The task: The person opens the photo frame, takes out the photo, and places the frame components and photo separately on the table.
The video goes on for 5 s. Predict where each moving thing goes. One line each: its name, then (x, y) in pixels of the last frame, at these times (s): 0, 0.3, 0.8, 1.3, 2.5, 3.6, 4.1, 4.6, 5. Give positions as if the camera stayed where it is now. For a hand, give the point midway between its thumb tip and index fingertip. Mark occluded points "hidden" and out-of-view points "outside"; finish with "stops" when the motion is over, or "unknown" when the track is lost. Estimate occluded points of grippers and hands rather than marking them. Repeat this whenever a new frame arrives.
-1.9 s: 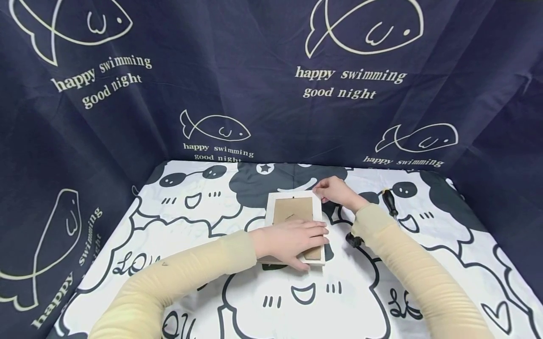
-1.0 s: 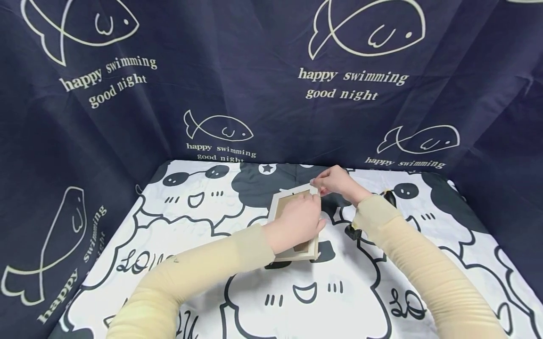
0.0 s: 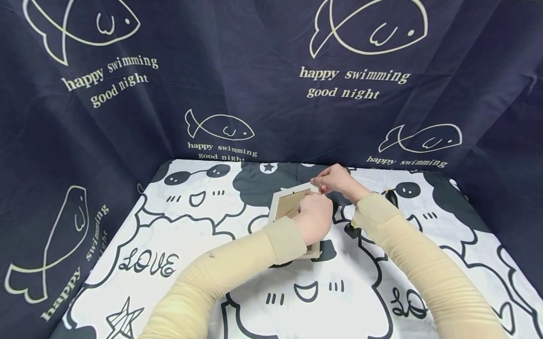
light wooden picture frame: (294, 221) (293, 221) (290, 218) (284, 216) (270, 211) (291, 200) (301, 200) (305, 204) (305, 211)
white photo with potted flower: hidden hidden hidden hidden hidden hidden (302, 200) (306, 204) (305, 210)
brown backing board with stand: (287, 208) (286, 208) (283, 204) (277, 233) hidden hidden hidden hidden hidden
left hand: (325, 212) (326, 211) (319, 207) (305, 198) (283, 194) (297, 180) (301, 175) (296, 183) (291, 194)
right hand: (319, 183) (318, 182) (320, 180) (309, 192) (290, 193) (309, 185) (324, 183) (335, 184) (336, 186)

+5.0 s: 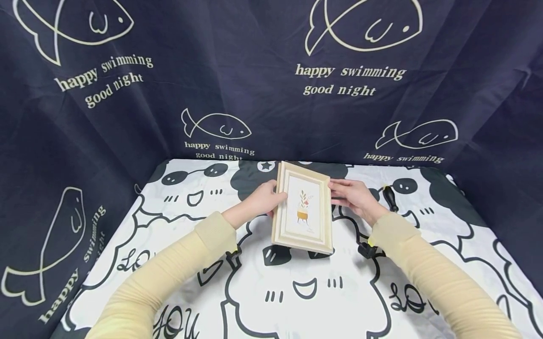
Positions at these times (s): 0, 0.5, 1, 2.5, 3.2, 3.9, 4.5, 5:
light wooden picture frame: (303, 209) (302, 216) (301, 220) stops
white photo with potted flower: (303, 208) (301, 216) (301, 218) (297, 221) (297, 223) (297, 221) (297, 221) (290, 227)
left hand: (289, 192) (286, 204) (286, 212) (282, 220) stops
right hand: (334, 183) (333, 188) (329, 194) (326, 199) (326, 200) (327, 220) stops

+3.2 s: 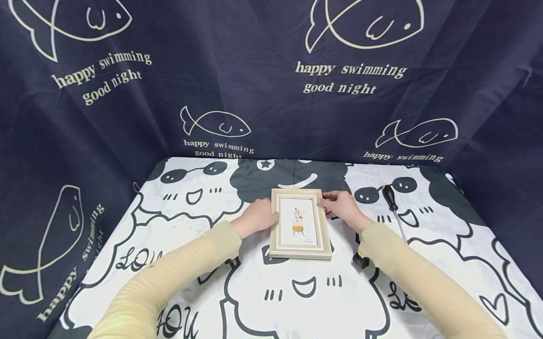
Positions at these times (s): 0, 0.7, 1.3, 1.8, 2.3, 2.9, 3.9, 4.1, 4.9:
light wooden picture frame: (299, 223) (299, 223) (298, 223) (298, 221) (284, 215) (266, 211) (240, 202) stops
left hand: (277, 214) (279, 218) (279, 219) (278, 217) (266, 208) (249, 204) (224, 197) stops
right hand: (326, 199) (327, 218) (328, 218) (327, 216) (314, 211) (295, 205) (267, 196) (264, 195) (262, 198)

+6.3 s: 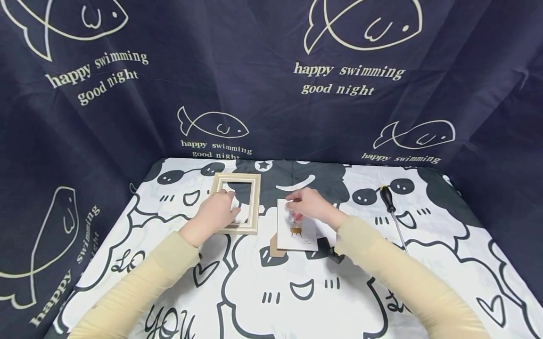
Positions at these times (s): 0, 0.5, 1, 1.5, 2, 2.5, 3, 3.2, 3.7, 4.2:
left hand: (241, 202) (265, 213) (277, 216) (282, 220) (284, 218) (283, 215) (283, 214) stops
right hand: (292, 204) (316, 208) (323, 217) stops

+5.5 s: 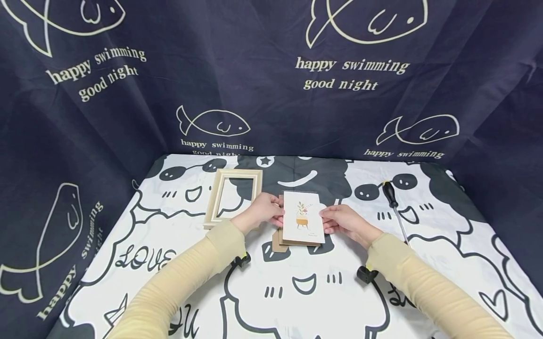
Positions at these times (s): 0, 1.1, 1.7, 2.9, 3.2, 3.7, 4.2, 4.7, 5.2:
white photo with potted flower: (303, 217) (313, 221) (327, 219) (327, 203) (317, 194) (305, 194) (299, 197) stops
left hand: (289, 210) (285, 213) (286, 223) (295, 200) (300, 194) (294, 192) (289, 195) stops
right hand: (325, 217) (335, 221) (348, 215) (348, 196) (339, 190) (326, 189) (318, 196) stops

